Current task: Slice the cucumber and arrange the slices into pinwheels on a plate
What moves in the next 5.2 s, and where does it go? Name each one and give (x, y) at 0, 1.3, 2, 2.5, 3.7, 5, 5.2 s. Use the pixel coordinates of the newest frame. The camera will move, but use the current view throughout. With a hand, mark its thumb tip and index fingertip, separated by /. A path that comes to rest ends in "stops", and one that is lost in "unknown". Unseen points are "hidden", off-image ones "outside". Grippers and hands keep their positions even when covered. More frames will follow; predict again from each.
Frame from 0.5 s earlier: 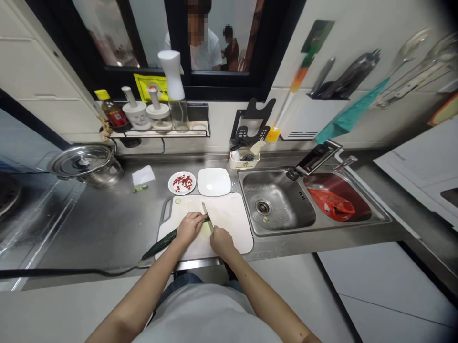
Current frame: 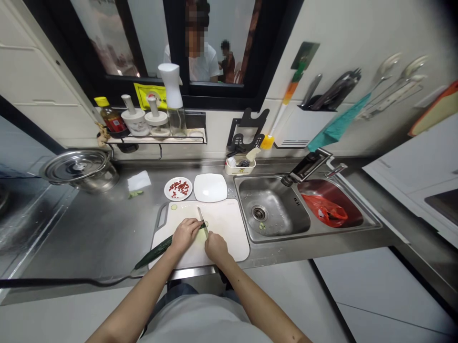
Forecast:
kitchen knife with black handle: (204, 225) (203, 223) (203, 224) (205, 232) (221, 242) stops
thin cucumber slice: (205, 224) (205, 224) (205, 224) (205, 224) (206, 224) (171, 207) (171, 206)
left hand: (199, 226)/(204, 223) (199, 226)/(203, 224) (199, 227)/(203, 223) (199, 227)/(203, 224) (206, 226)/(207, 223) (174, 206)/(172, 205) (173, 206)/(172, 204)
right hand: (211, 239)/(208, 237) (209, 238)/(208, 235) (209, 238)/(208, 236) (211, 247)/(209, 244) (228, 256)/(224, 256) stops

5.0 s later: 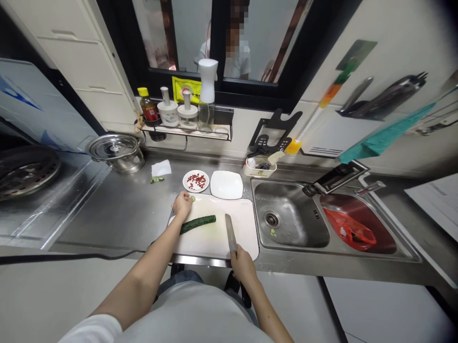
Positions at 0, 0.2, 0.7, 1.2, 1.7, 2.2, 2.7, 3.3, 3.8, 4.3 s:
kitchen knife with black handle: (231, 237) (232, 237) (231, 237) (231, 237) (224, 227) (220, 223) (219, 222) (220, 228) (219, 227) (217, 222)
left hand: (191, 197)/(189, 196) (189, 197)/(189, 195) (190, 198)/(191, 199) (200, 205)/(200, 203) (213, 219)/(214, 218) stops
right hand: (235, 251)/(232, 250) (235, 251)/(232, 251) (235, 251)/(232, 250) (235, 251)/(232, 250) (229, 241)/(226, 240) (225, 236)/(222, 235) (224, 236)/(221, 234) (226, 244)/(223, 245) (225, 243)/(222, 242) (222, 235)/(220, 234)

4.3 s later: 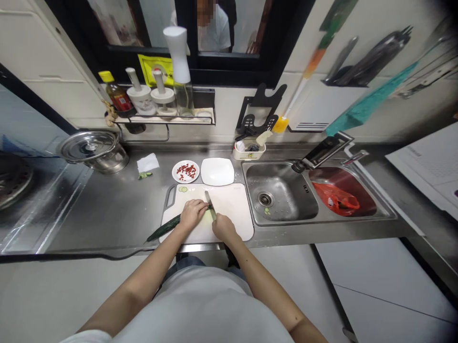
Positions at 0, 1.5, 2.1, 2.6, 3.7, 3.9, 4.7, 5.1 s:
kitchen knife with black handle: (212, 209) (209, 201) (213, 213) (209, 200) (209, 201) (209, 201) (214, 217) (215, 220)
right hand: (218, 221)/(216, 220) (213, 213)/(212, 211) (219, 227)/(217, 226) (213, 213)/(212, 211) (213, 212)/(212, 210) (213, 212)/(212, 211) (220, 231)/(219, 229) (222, 235)/(220, 234)

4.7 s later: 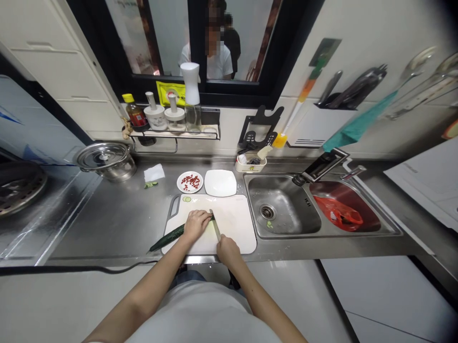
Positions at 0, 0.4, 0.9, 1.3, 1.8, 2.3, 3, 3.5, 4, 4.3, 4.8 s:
kitchen knife with black handle: (216, 228) (217, 231) (219, 235) (218, 231) (216, 222) (224, 217) (225, 228) (223, 232) (226, 230) (227, 227) (228, 226)
thin cucumber slice: hidden hidden hidden hidden hidden hidden (219, 220) (217, 221) (192, 199) stops
left hand: (210, 218)/(212, 216) (210, 218)/(212, 216) (211, 218)/(212, 217) (210, 218)/(212, 216) (209, 219)/(211, 216) (202, 211)/(204, 209) (221, 220)/(220, 216) (217, 220)/(218, 220) (192, 199)/(190, 197) (191, 199)/(187, 198) (188, 199)/(189, 198)
right hand: (223, 242)/(221, 241) (224, 247)/(222, 246) (227, 250)/(224, 249) (226, 245)/(223, 245) (222, 234)/(220, 233) (235, 228)/(231, 225) (232, 232)/(227, 221) (232, 236)/(228, 226) (240, 241)/(236, 230) (242, 239)/(239, 229) (244, 238)/(240, 228)

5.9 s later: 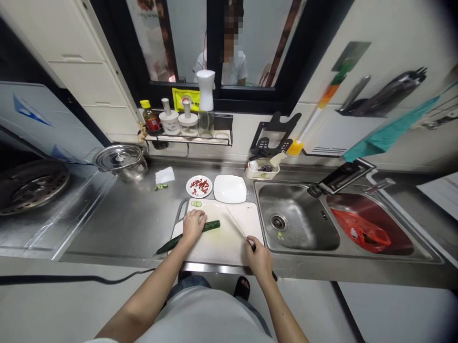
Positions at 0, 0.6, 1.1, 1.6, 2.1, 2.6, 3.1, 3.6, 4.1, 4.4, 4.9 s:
kitchen knife with black handle: (238, 228) (229, 221) (223, 221) (223, 221) (223, 228) (224, 232) (221, 225) (219, 221) (220, 221) (221, 228) (221, 226)
left hand: (205, 216)/(205, 215) (215, 225)/(218, 222) stops
right hand: (249, 241)/(246, 238) (234, 234)/(231, 237) (228, 236)/(226, 235) (228, 236)/(225, 235) (229, 245)/(226, 244) (230, 249)/(227, 249) (227, 241)/(225, 240) (223, 232)/(221, 230) (224, 235)/(222, 233) (226, 244)/(225, 242) (226, 240)/(224, 238)

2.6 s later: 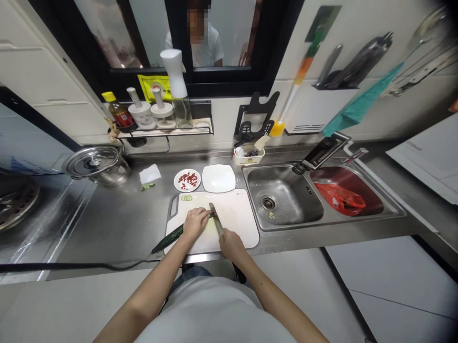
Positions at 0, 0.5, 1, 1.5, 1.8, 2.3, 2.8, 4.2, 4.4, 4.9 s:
kitchen knife with black handle: (217, 221) (214, 215) (211, 211) (212, 211) (214, 217) (214, 215) hidden (212, 207) (212, 207) (213, 211)
right hand: (224, 236)/(223, 236) (221, 229)/(219, 228) (216, 221)/(215, 219) (217, 223)/(216, 222) (221, 231)/(219, 230) (220, 228)/(218, 226) unknown

